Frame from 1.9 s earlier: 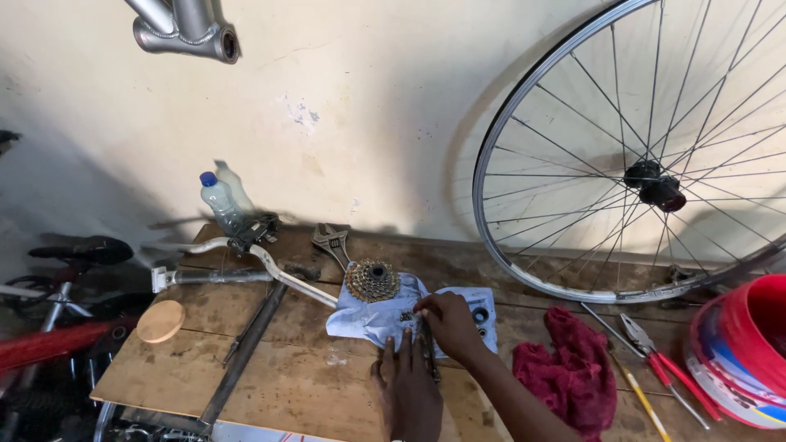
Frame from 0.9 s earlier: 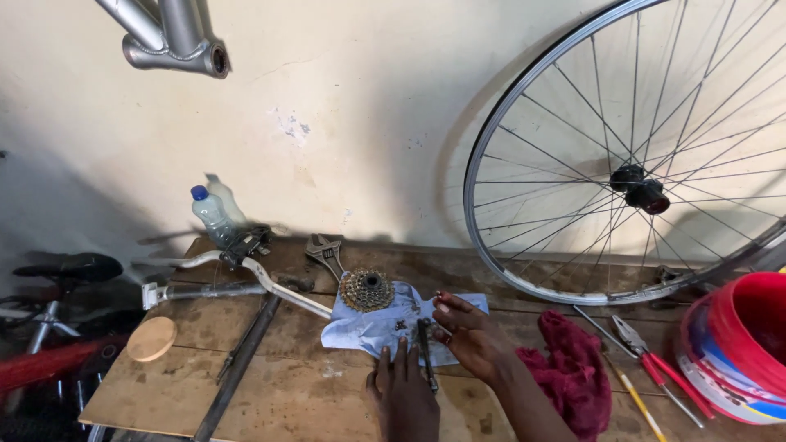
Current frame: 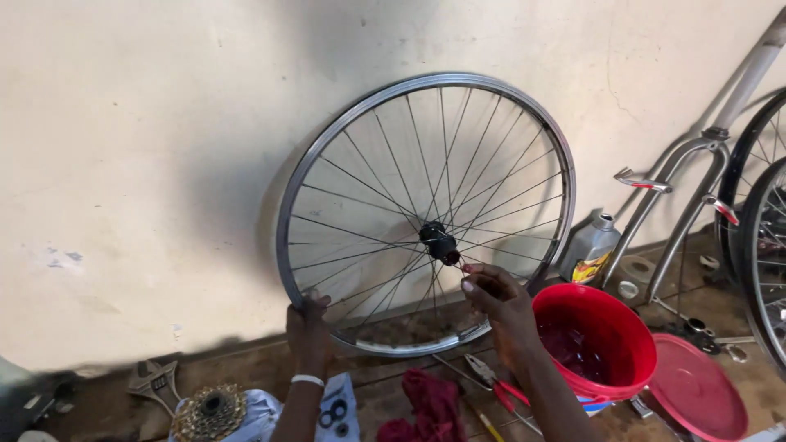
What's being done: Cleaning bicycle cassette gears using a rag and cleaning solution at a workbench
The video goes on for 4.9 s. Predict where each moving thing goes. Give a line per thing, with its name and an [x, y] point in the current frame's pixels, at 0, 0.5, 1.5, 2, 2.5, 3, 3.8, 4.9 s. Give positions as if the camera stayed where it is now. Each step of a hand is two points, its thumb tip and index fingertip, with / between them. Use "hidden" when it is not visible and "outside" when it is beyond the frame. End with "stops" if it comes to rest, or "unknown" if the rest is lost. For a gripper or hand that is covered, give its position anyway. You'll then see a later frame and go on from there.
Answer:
silver spoked bicycle wheel with black hub: [430, 221] [453, 216] [421, 219] [422, 218] [423, 217] [422, 220] [420, 222] [428, 220]
left hand: [315, 299]/[322, 300] [326, 219]/[328, 220] [365, 116]/[356, 107] [364, 117]/[358, 104] [365, 113]/[358, 104] [362, 118]/[356, 105] [357, 119]/[352, 105] [290, 231]/[296, 223]
right hand: [465, 287]/[467, 269] [485, 274]/[488, 257] [451, 281]/[444, 258] [439, 290]/[440, 261] [438, 292]/[448, 256] [431, 295]/[440, 264] [431, 295]/[444, 261] [340, 395]/[332, 386]

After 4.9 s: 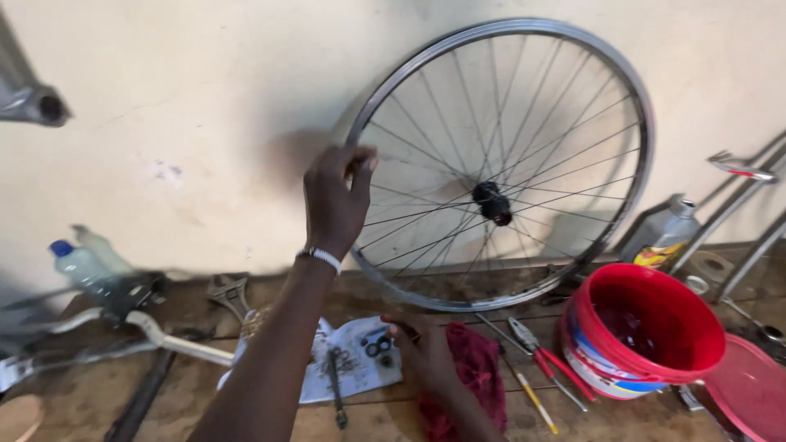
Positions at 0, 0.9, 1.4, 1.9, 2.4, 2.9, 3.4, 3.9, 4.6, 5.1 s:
silver spoked bicycle wheel with black hub: [494, 176] [494, 176] [494, 176] [494, 176] [502, 182] [491, 180] [446, 180] stops
left hand: [369, 163]/[375, 156] [296, 389]/[299, 372] [294, 389]/[299, 372] [311, 340]/[309, 330] [373, 250]/[375, 243] [386, 101]/[387, 85] [421, 41]/[425, 31] [415, 43]/[421, 29] [414, 44]/[422, 30] [411, 44]/[415, 32]
right hand: [391, 326]/[383, 318] [324, 375]/[303, 355] [310, 354]/[314, 346] [363, 325]/[357, 331] [487, 292]/[471, 287] [530, 264]/[536, 229] [476, 267]/[478, 227] [474, 260]/[469, 218] [450, 262]/[461, 226] [442, 264]/[458, 220]

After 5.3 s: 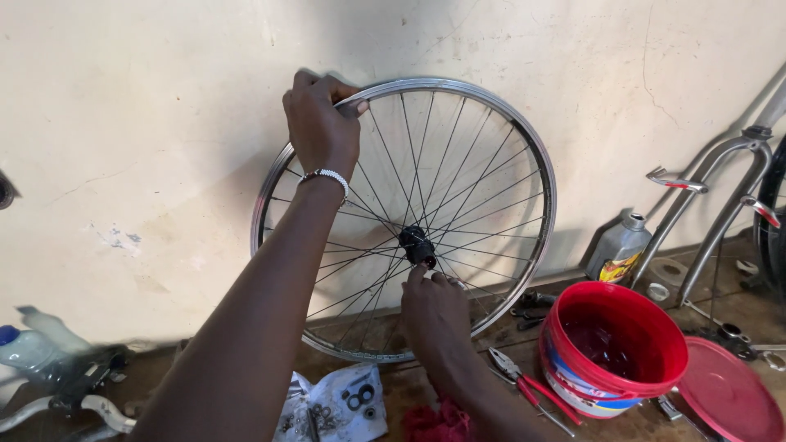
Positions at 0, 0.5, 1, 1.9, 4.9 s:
left hand: [356, 106]/[358, 98] [354, 106]/[358, 96] [361, 109]/[358, 97] outside unknown
right hand: [405, 287]/[420, 263] [414, 303]/[432, 264] [422, 303]/[423, 271] [302, 432]/[295, 418] [423, 310]/[434, 264]

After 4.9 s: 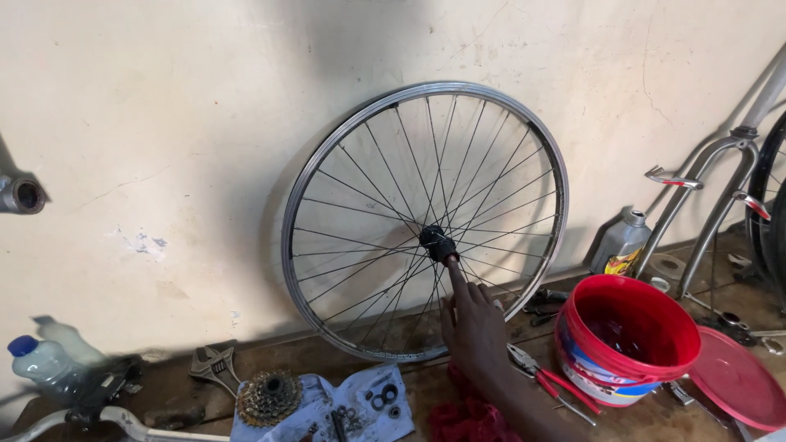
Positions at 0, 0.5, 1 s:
right hand: [444, 304]/[453, 258] [456, 307]/[454, 267] [472, 303]/[490, 265]

